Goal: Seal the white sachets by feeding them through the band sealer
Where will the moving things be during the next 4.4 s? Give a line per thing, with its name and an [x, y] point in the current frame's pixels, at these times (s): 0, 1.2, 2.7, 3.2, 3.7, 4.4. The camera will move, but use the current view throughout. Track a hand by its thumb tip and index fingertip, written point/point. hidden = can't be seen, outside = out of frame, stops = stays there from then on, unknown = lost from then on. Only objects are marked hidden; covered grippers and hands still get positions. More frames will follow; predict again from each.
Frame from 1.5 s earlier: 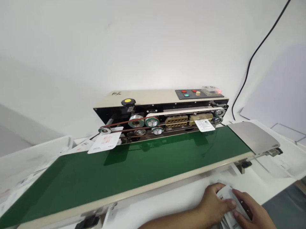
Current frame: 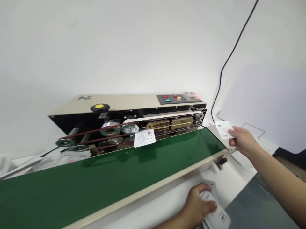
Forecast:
stack of white sachets: [215, 210] [209, 198] [210, 208] [212, 209] [212, 222] [213, 211]
white sachet: [225, 130] [203, 123] [175, 133] stops
white sachet: hidden hidden hidden hidden [223, 204] [236, 154]
left hand: [214, 207]/[208, 190] [216, 209]/[209, 189] [214, 205]/[210, 192] [215, 205]/[211, 192] [219, 203]/[217, 195] [216, 217]/[210, 193]
right hand: [225, 130]/[227, 132] [206, 122]/[205, 120] unknown

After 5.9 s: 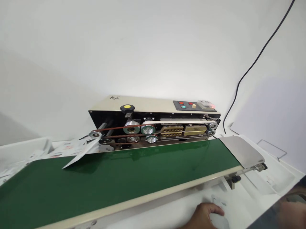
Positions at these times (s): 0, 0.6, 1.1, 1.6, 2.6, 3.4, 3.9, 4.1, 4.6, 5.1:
stack of white sachets: [218, 215] [218, 215] [220, 217] [218, 210] [220, 215] outside outside outside outside outside
white sachet: hidden hidden [261, 167] [223, 135] hidden [196, 139] stops
white sachet: hidden hidden hidden hidden hidden hidden hidden outside outside [228, 228]
left hand: outside/[221, 213] outside/[223, 213] outside/[218, 212] outside/[222, 213] outside/[222, 213] outside/[224, 213] outside/[225, 216] outside/[226, 218] outside/[228, 222] outside/[228, 222]

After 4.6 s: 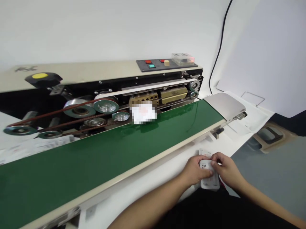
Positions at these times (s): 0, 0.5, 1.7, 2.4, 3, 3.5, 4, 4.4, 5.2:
stack of white sachets: [209, 177] [208, 176] [208, 167] [205, 159] [205, 160] [205, 162] [207, 173] [206, 169] [208, 171]
white sachet: [208, 170] [213, 165] [260, 80] [202, 90] [188, 95] hidden hidden hidden hidden
white sachet: hidden hidden hidden hidden hidden hidden hidden [219, 171] [265, 147]
left hand: [213, 175]/[212, 162] [212, 174]/[212, 163] [209, 174]/[206, 159] [207, 171]/[209, 159] [210, 175]/[209, 160] [210, 172]/[209, 161] [212, 175]/[208, 161] [210, 171]/[209, 161] [208, 173]/[207, 161]
right hand: [213, 161]/[214, 163] [215, 153]/[219, 156] [243, 100]/[248, 97] [207, 91]/[208, 93] [202, 95]/[203, 93] unknown

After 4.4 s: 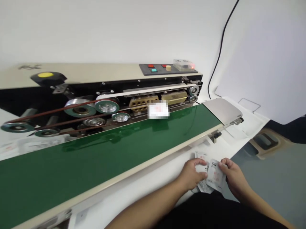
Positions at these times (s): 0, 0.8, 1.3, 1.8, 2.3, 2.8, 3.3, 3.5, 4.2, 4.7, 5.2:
stack of white sachets: [203, 173] [205, 175] [202, 168] [201, 164] [202, 166] [203, 166] [204, 176] [204, 178] [206, 180] [205, 180] [201, 167]
white sachet: [216, 175] [259, 151] [210, 99] [200, 97] [193, 100] [165, 106] stops
white sachet: hidden hidden hidden hidden hidden hidden hidden [202, 160] [208, 157] [256, 125] [214, 97]
left hand: [207, 175]/[206, 165] [205, 177]/[204, 165] [204, 178]/[202, 163] [204, 178]/[203, 163] [206, 178]/[204, 164] [203, 178]/[205, 159] [202, 176]/[205, 160] [202, 175]/[204, 156] [204, 172]/[201, 149] [202, 174]/[201, 157] [200, 173]/[201, 157]
right hand: [216, 162]/[222, 167] [251, 148]/[249, 150] [210, 102]/[213, 100] [201, 98]/[206, 99] [199, 100]/[198, 99] [208, 157]/[207, 149] [207, 160]/[207, 156] [205, 157]/[206, 153] [206, 155]/[207, 153] [256, 126]/[260, 125] [222, 98]/[219, 101]

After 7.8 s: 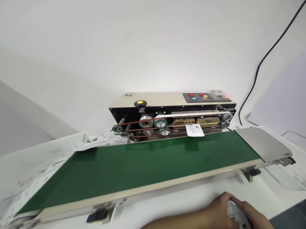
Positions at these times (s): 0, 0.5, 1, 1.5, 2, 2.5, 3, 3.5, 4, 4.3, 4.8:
stack of white sachets: [234, 215] [237, 220] [236, 222] hidden hidden hidden hidden hidden hidden hidden hidden
white sachet: hidden hidden [255, 228] [281, 202] [289, 162] [239, 127] [232, 125] [225, 127] [213, 129] stops
white sachet: hidden hidden hidden [233, 223] [233, 222] [233, 216] [233, 210] stops
left hand: outside/[237, 203] outside/[240, 207] outside/[239, 205] [233, 225]/[235, 200] [232, 225]/[233, 198] unknown

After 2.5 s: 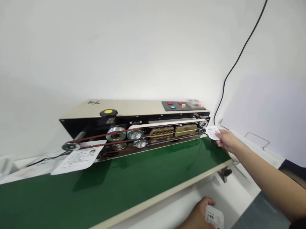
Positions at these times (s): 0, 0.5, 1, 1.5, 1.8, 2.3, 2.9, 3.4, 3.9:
white sachet: [213, 132] [208, 131] [202, 134] [190, 137] stops
white sachet: [214, 222] [214, 216] [215, 217] [213, 219] [213, 219] [213, 218] [234, 218] [233, 139] [214, 132]
right hand: [213, 133]/[213, 132] [209, 131]/[209, 132] [208, 131]/[208, 131] [221, 212]/[227, 220] [213, 227]/outside outside [238, 220]/outside [234, 143]/[235, 147] [218, 132]/[220, 134]

